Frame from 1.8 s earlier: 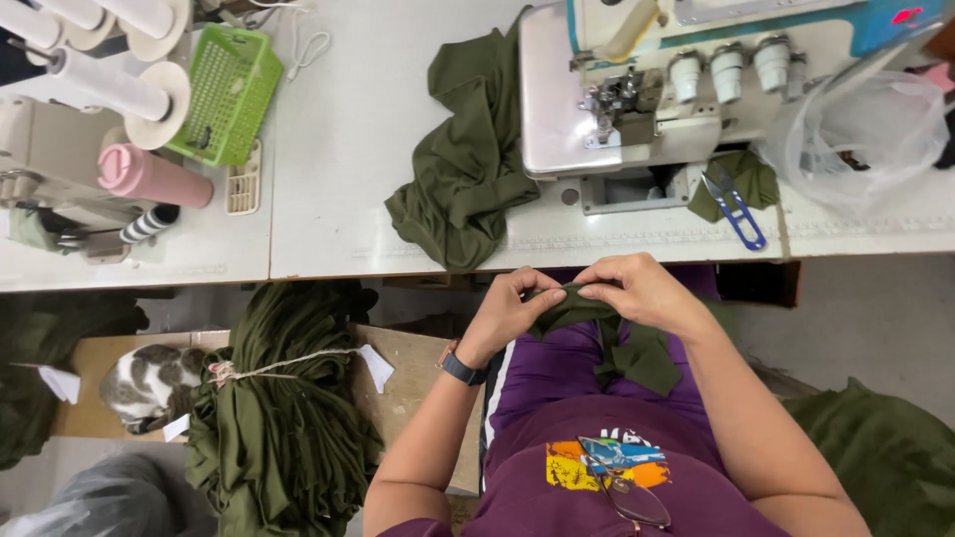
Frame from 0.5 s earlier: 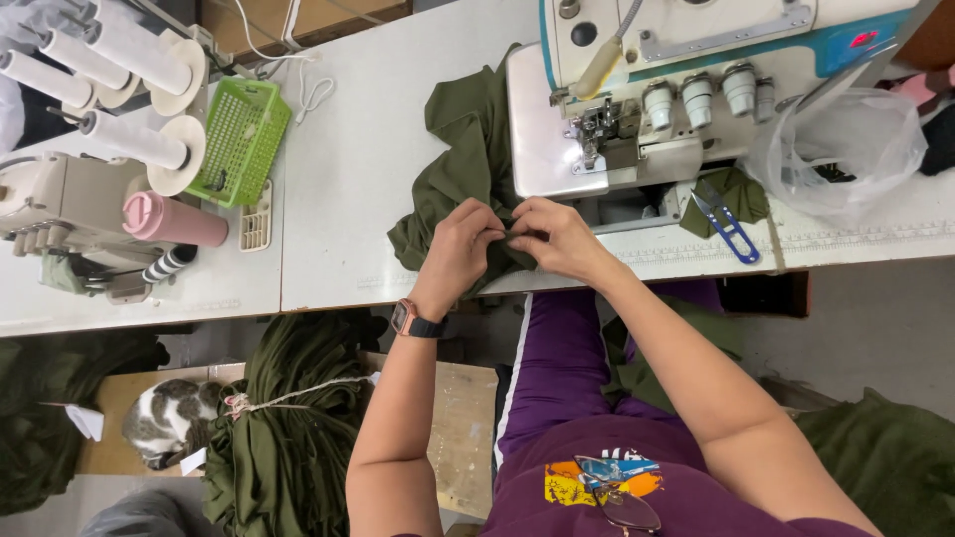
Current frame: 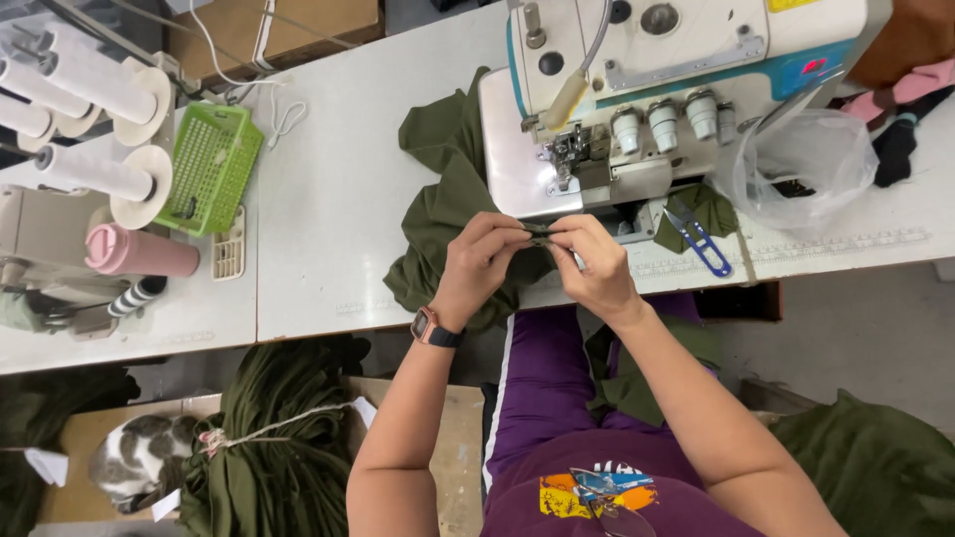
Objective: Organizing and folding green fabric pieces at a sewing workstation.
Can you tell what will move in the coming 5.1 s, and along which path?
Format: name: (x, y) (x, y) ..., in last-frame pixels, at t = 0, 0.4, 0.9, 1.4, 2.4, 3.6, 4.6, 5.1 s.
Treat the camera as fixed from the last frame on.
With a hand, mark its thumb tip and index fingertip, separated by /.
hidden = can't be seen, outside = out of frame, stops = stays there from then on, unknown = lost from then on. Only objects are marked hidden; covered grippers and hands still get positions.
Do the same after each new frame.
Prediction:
olive green garment: (451, 206) (446, 198) (454, 179) (457, 163) (456, 163) (454, 170) (453, 219) (449, 207)
olive green fabric band: (539, 234) (539, 231) (550, 211) (551, 204) (551, 205) (549, 207) (535, 257) (495, 251)
left hand: (523, 235)/(527, 237) (524, 232)/(528, 227) (537, 203)/(542, 191) (539, 191)/(540, 175) (531, 182)/(544, 182) (539, 189)/(540, 190) (523, 255)/(524, 258) (464, 233)/(475, 236)
right hand: (549, 239)/(548, 242) (557, 232)/(554, 237) (570, 202)/(564, 205) (573, 206)/(563, 197) (561, 196)/(559, 204) (558, 189)/(562, 193) (545, 240)/(555, 246) (513, 257)/(512, 256)

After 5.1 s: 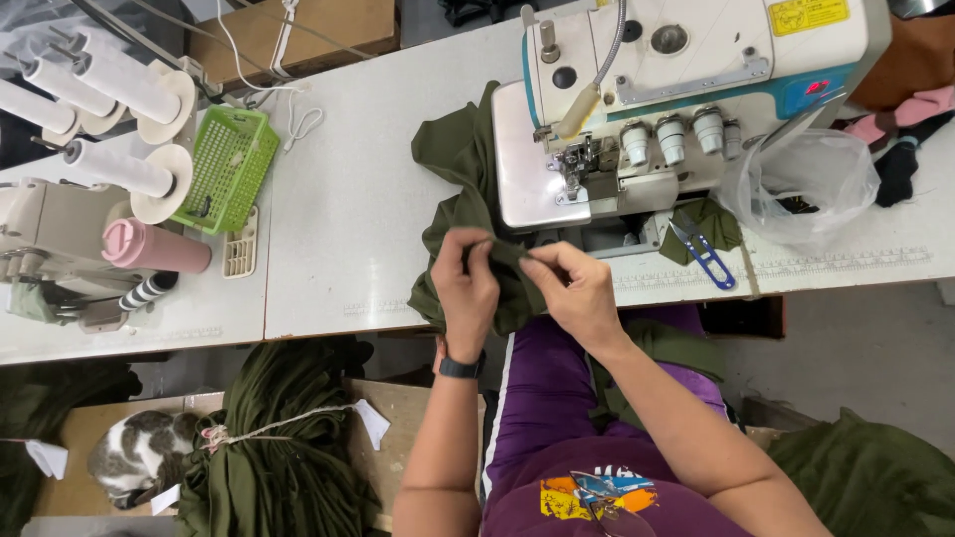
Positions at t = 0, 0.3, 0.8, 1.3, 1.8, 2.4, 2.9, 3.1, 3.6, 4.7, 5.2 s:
olive green garment: (466, 212) (462, 225) (461, 211) (465, 210) (466, 203) (513, 232) (473, 218) (473, 218) (464, 218) (472, 228) (475, 231)
olive green fabric band: (507, 257) (563, 245) (556, 212) (560, 213) (559, 210) (554, 201) (571, 208) (569, 212) (559, 210) stops
left hand: (478, 238)/(488, 241) (549, 206)/(547, 198) (550, 164)/(534, 154) (553, 166)/(535, 153) (552, 163)/(536, 151) (515, 169)/(499, 155) (542, 225)/(546, 216) (552, 222)/(553, 221) (545, 224)/(531, 226) (572, 258)/(559, 250) (553, 251)/(553, 235)
right hand: (524, 263)/(524, 262) (573, 242)/(575, 244) (570, 202)/(580, 209) (574, 204)/(582, 208) (575, 202)/(583, 206) (578, 219)/(581, 218) (599, 218)/(590, 228) (591, 241)/(583, 244) (592, 234)/(583, 225) (574, 244)/(583, 244) (570, 236)/(554, 235)

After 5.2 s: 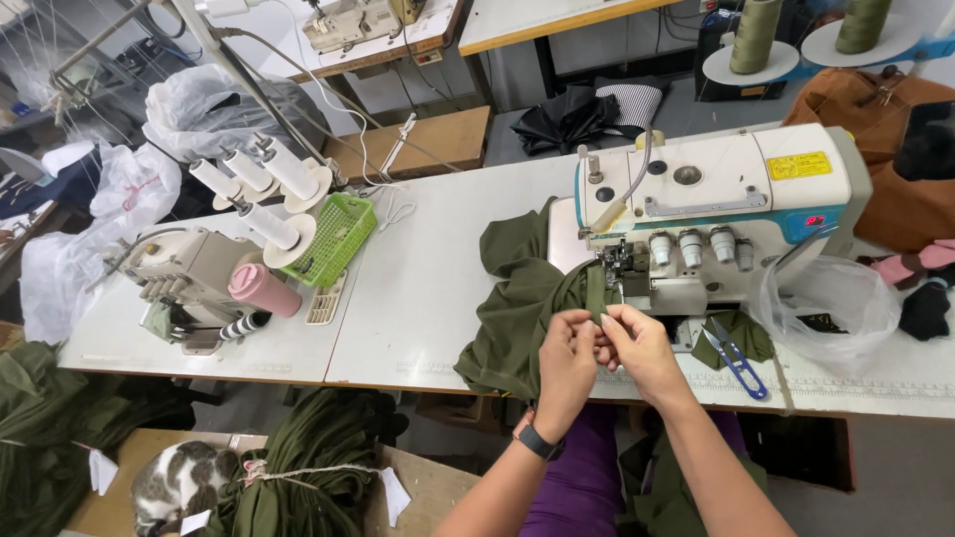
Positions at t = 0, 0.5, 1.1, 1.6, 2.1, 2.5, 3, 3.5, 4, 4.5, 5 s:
olive green garment: (522, 303) (507, 293) (511, 300) (509, 300) (513, 296) (522, 294) (529, 299) (529, 301) (528, 292) (552, 330) (549, 307)
olive green fabric band: (595, 294) (584, 276) (575, 262) (578, 275) (588, 282) (594, 296) (608, 318) (606, 315) (616, 317) stops
left hand: (587, 327)/(588, 315) (563, 256)/(565, 260) (571, 266)/(556, 239) (566, 277)/(552, 271) (571, 287)/(558, 271) (573, 297)/(563, 292) (596, 323)/(586, 314) (585, 321)/(581, 314) (567, 318)/(580, 310) (569, 299)/(564, 297) (558, 307)/(562, 290)
right hand: (604, 319)/(591, 317) (595, 291)/(598, 274) (601, 291)/(600, 288) (601, 298)/(601, 297) (602, 305)/(606, 303) (608, 315)/(610, 312) (612, 351)/(609, 351) (606, 356)/(606, 349) (632, 355)/(628, 354) (628, 344)/(623, 344) (621, 344)/(618, 345)

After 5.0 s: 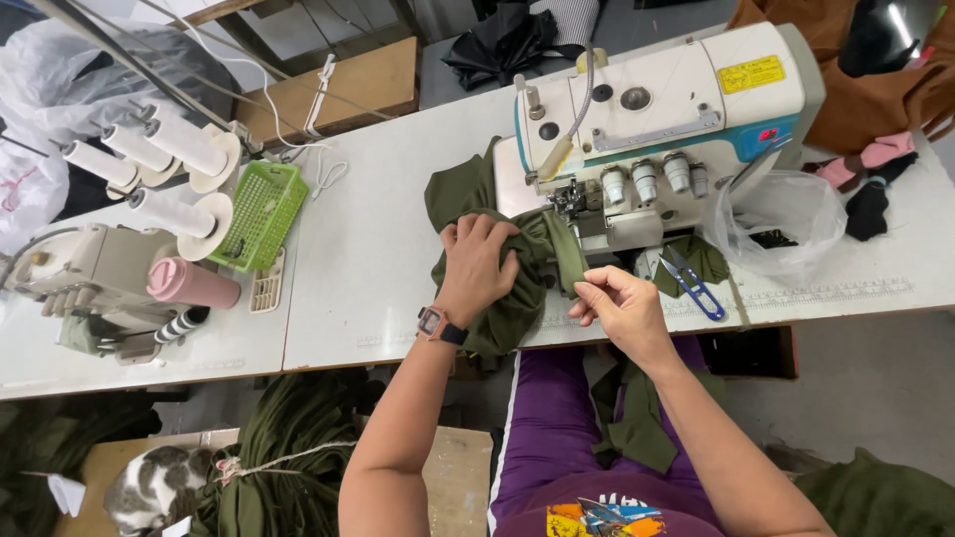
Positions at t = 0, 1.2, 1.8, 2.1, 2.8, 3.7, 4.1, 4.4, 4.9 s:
olive green garment: (500, 257) (479, 231) (476, 254) (479, 282) (469, 267) (471, 280) (469, 239) stops
olive green fabric band: (566, 251) (561, 245) (545, 243) (543, 233) (538, 225) (554, 251) (548, 235) (551, 237) (546, 257)
left hand: (510, 254)/(512, 236) (551, 293)/(536, 295) (546, 267)/(538, 262) (521, 221)/(518, 226) (526, 209)/(518, 220) (539, 271)/(523, 247) (561, 287)/(552, 285) (559, 282)/(555, 286) (518, 243)/(516, 244)
right hand: (578, 284)/(575, 286) (555, 298)/(550, 294) (555, 256)/(553, 257) (532, 298)/(530, 277) (556, 237)/(556, 216) (553, 289)/(542, 288) (552, 281)/(553, 297) (558, 281)/(566, 300) (550, 281)/(542, 287)

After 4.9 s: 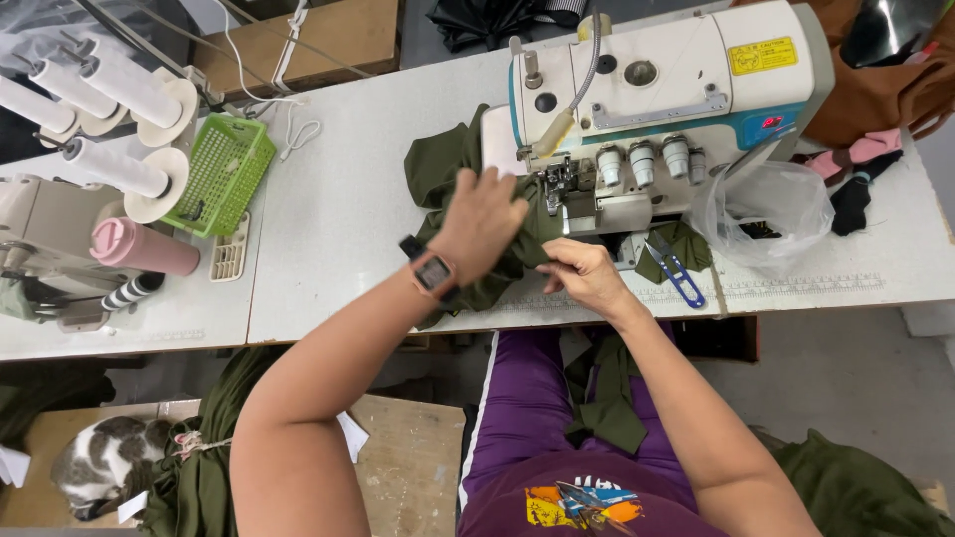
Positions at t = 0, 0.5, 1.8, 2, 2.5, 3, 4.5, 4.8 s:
olive green garment: (455, 209) (461, 242) (449, 198) (451, 216) (450, 218) (455, 232) (457, 226) (460, 222)
olive green fabric band: (537, 236) (521, 229) (550, 223) (544, 208) (545, 214) (547, 220) (530, 190) (530, 187)
left hand: (509, 219)/(508, 220) (496, 196)/(503, 193) (544, 254)/(523, 244) (568, 266)/(544, 263) (546, 268)/(539, 258) (555, 277)/(548, 284) (551, 237)/(550, 247) (553, 235)/(554, 228)
right hand: (540, 261)/(532, 267) (545, 254)/(536, 229) (548, 262)/(537, 258) (555, 262)/(543, 269) (559, 260)/(537, 258) (563, 249)/(566, 249) (578, 249)/(581, 251) (581, 260)/(584, 261)

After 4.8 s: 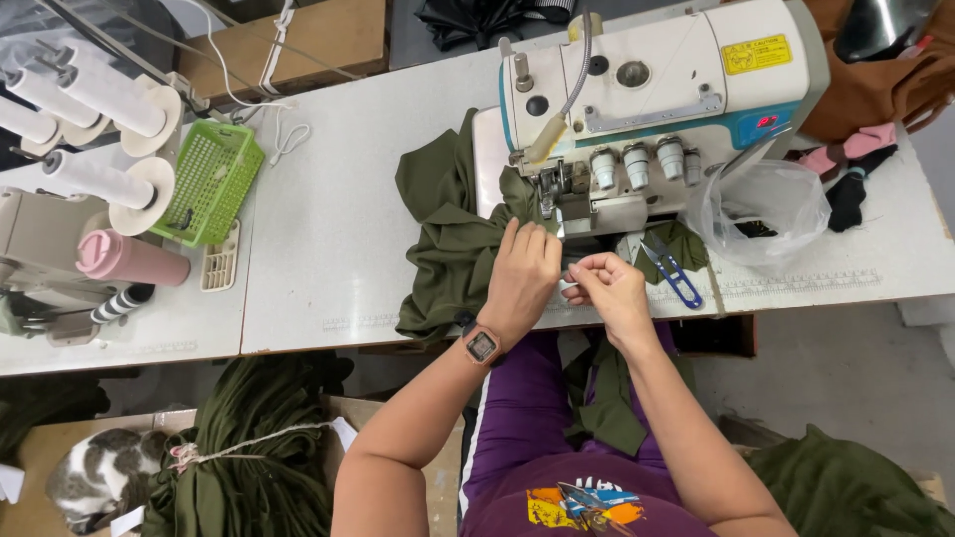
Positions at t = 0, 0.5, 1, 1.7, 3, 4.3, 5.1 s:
olive green fabric band: (521, 194) (515, 192) (518, 191) (514, 188) (496, 170) (485, 189) (354, 173)
blue thread snips: (673, 274) (673, 274) (657, 253) (670, 268) (677, 253) (550, 217) (671, 246)
left hand: (546, 242)/(546, 235) (548, 235)/(546, 228) (541, 248)/(539, 249) (543, 230)/(540, 230) (517, 226)/(534, 203) (507, 209)/(501, 218) (354, 195)/(347, 185)
right hand: (574, 266)/(577, 267) (589, 273)/(592, 273) (648, 274)/(661, 259) (532, 276)/(528, 252) (680, 267)/(681, 263) (558, 235)/(557, 217) (673, 262)/(688, 238)

